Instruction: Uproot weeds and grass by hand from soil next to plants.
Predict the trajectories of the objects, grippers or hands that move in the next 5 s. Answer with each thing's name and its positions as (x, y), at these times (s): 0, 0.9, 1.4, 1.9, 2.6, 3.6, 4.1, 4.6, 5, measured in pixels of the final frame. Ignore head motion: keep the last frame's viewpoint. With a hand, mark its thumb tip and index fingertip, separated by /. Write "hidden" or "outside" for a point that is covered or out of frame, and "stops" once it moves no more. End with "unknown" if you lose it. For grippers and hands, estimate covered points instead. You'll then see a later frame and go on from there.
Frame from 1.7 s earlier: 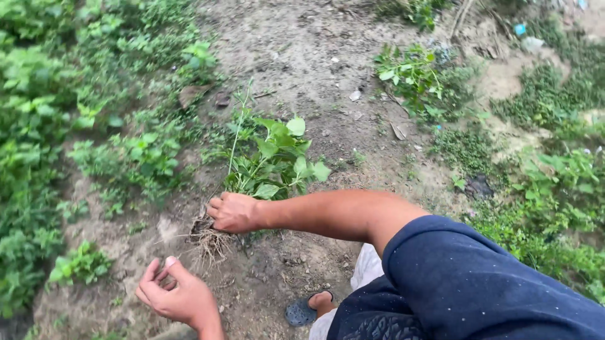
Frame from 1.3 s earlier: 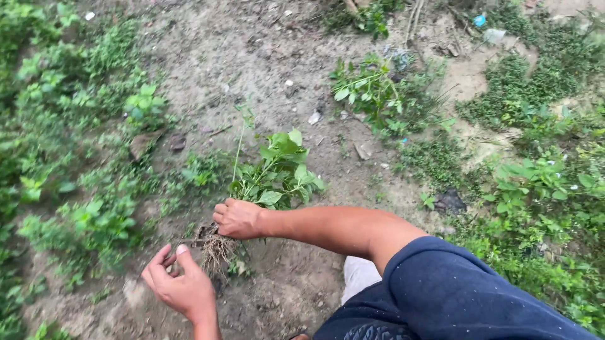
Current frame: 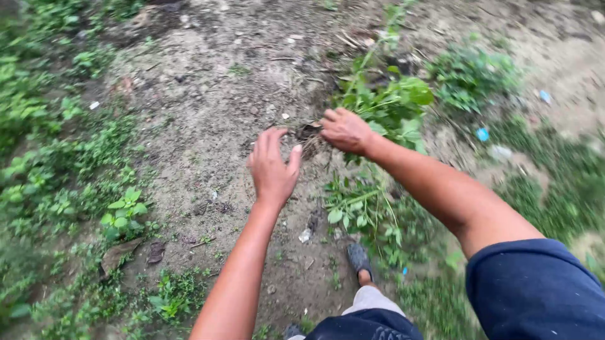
left hand: (295, 146)/(282, 130) (187, 291)/(154, 297) outside outside outside outside outside outside outside
right hand: (329, 139)/(331, 136) (244, 180)/(238, 149) outside outside outside outside outside outside outside

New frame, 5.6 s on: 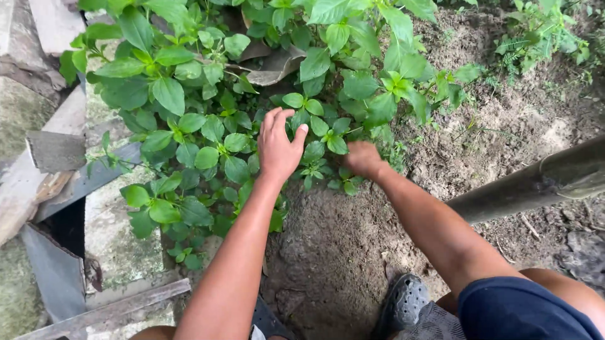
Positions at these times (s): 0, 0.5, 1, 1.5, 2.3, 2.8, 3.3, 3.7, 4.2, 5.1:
bunch of small green weeds: hidden hidden hidden (385, 167) (394, 138) (397, 158) (378, 186) (398, 169) (403, 176) (423, 171)
left hand: (304, 128)/(291, 113) (310, 130)/(298, 116) (305, 127)/(293, 112) (311, 122)/(298, 108) (308, 117)/(294, 101) (317, 119)/(304, 104) (327, 119)/(318, 107) (308, 148)/(304, 143) (326, 139)/(320, 135) (331, 137)/(326, 133)
right hand: (347, 156)/(347, 153) (336, 178)/(340, 176) (346, 163)/(346, 160) (357, 165)/(362, 169) (355, 128)/(360, 124) (364, 131)/(363, 136) (331, 166)/(332, 163) (363, 143)/(364, 140) (371, 151)/(363, 141) (374, 140)/(385, 134)

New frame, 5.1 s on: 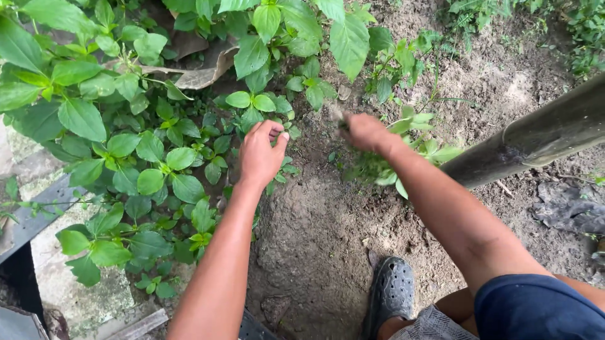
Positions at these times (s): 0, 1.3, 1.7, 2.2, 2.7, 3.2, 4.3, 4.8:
bunch of small green weeds: (392, 153) (407, 147) (415, 146) (396, 129) (413, 114) (411, 122) (425, 142) (384, 145)
left hand: (285, 135)/(279, 132) (288, 135)/(283, 131) (291, 134)/(286, 130) (301, 134)/(296, 130) (297, 131)/(292, 128) (299, 127)/(295, 124) (300, 123)/(295, 118) (311, 116)/(307, 109)
right hand: (337, 129)/(348, 120) (354, 126)/(356, 128) (368, 124)/(370, 126) (355, 99)/(355, 89) (374, 86)/(378, 86) (371, 101)/(371, 107) (405, 108)/(406, 116) (338, 128)/(341, 123)

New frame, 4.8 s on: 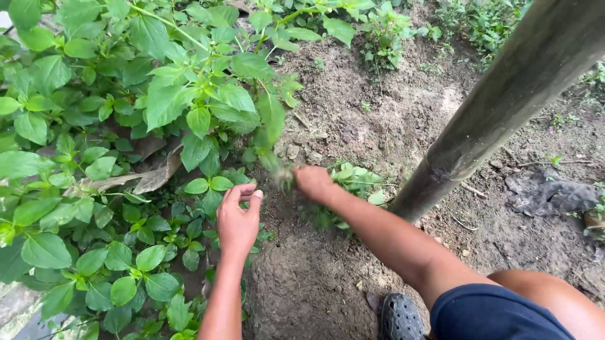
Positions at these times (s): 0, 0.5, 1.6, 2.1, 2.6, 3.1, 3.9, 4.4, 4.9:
bunch of small green weeds: (348, 187) (377, 183) (359, 176) (352, 190) (325, 208) (302, 224) (291, 215) (259, 231) (269, 244)
left hand: (258, 192)/(253, 186) (246, 201)/(241, 197) (242, 199)/(236, 194) (221, 215)/(214, 212) (183, 245)/(177, 245) (138, 289)/(133, 290) (128, 292)/(122, 293) (93, 301)/(86, 302) (92, 305)/(87, 305)
right hand: (300, 182)/(302, 177) (341, 158)/(343, 157) (323, 152)/(327, 141) (297, 189)/(307, 181) (283, 230)/(283, 222) (259, 228)/(256, 220) (247, 244)/(254, 241) (208, 252)/(207, 233) (226, 276)/(229, 273)

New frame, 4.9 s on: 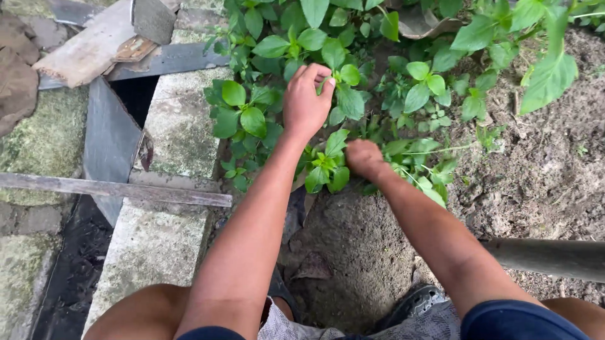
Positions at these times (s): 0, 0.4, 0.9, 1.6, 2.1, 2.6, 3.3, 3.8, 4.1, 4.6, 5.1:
bunch of small green weeds: (406, 168) (410, 156) (360, 146) (391, 162) (562, 168) (420, 157) (426, 150) (432, 160) (434, 159) (442, 136) (450, 136)
dark dead leaf with tan folded edge: (298, 208) (298, 208) (298, 208) (317, 212) (438, 188) hidden hidden (532, 131) stops
left hand: (331, 81)/(326, 77) (322, 76)/(317, 71) (297, 55)/(293, 49) (317, 58)/(313, 51) (349, 76)/(344, 69) (353, 91)/(350, 85) (367, 113)/(365, 108) (367, 108)/(364, 102) (383, 103)/(379, 98) (379, 103)/(375, 97) (377, 100)/(373, 94)
right hand: (351, 156)/(352, 156) (357, 133)/(360, 130) (304, 151)/(306, 152) (334, 157)/(338, 162) (497, 147)/(496, 148) (364, 157)/(350, 145) (368, 130)/(368, 123) (378, 140)/(376, 147) (376, 134)/(377, 140) (398, 93)/(397, 95) (399, 106)/(397, 111)

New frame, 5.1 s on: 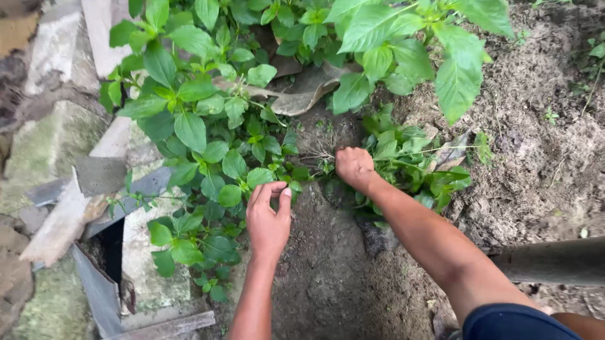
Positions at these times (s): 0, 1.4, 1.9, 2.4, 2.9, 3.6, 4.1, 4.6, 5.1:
bunch of small green weeds: (402, 168) (385, 187) (391, 180) (402, 132) (404, 130) (399, 131) (396, 130) (557, 120) (514, 121)
large gray-brown dry leaf: (304, 93) (304, 93) (304, 93) (304, 93) (304, 93) (304, 93) (282, 115) (384, 114) (389, 156)
left hand: (287, 192)/(282, 187) (286, 201)/(282, 196) (290, 197)/(286, 192) (292, 191)/(288, 187) (283, 189)/(279, 185) (297, 178)/(293, 171) (270, 178)/(266, 172) (235, 164)/(229, 157) (194, 154)/(186, 149)
right hand: (340, 160)/(342, 163) (323, 173)/(325, 168) (331, 166)/(332, 169) (344, 109)/(341, 103) (350, 112)/(349, 109) (353, 137)/(339, 128) (339, 134)/(333, 122) (480, 118)/(483, 122) (452, 114)/(449, 83)

